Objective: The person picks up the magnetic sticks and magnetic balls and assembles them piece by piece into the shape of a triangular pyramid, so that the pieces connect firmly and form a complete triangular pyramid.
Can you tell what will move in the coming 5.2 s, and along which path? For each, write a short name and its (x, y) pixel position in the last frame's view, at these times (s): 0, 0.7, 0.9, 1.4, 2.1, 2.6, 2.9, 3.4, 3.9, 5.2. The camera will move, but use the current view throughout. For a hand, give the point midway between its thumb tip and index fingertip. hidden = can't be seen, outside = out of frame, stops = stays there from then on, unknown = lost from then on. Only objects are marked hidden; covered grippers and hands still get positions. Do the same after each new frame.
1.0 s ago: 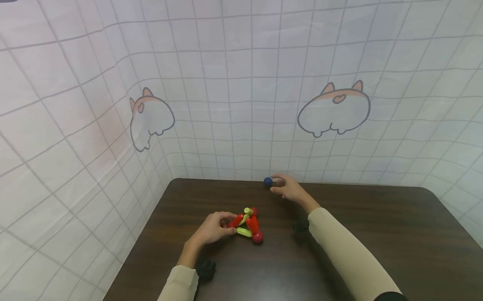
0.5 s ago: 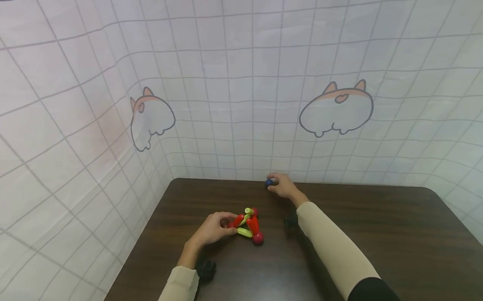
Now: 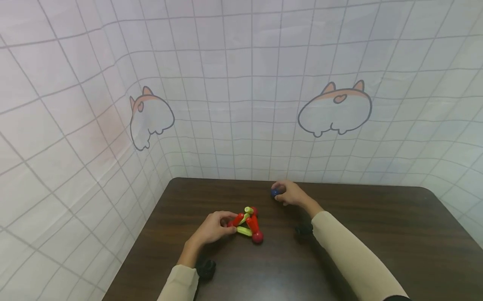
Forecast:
blue magnetic ball: (275, 192) (289, 201) (292, 204) (295, 203) (286, 205) (273, 209) stops
red and green magnetic stick pyramid frame: (247, 224) (251, 224) (255, 224) (266, 221) (271, 220) stops
left hand: (237, 221) (242, 220) (246, 220) (256, 218) (261, 216) stops
right hand: (272, 192) (285, 201) (288, 202) (290, 202) (281, 202) (270, 207) (270, 207) (269, 207) (269, 207) (281, 213)

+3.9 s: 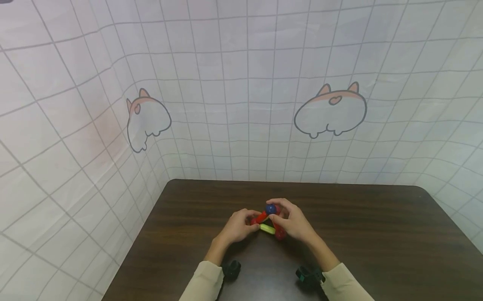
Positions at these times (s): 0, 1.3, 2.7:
right hand: (266, 208) (278, 214) (282, 221)

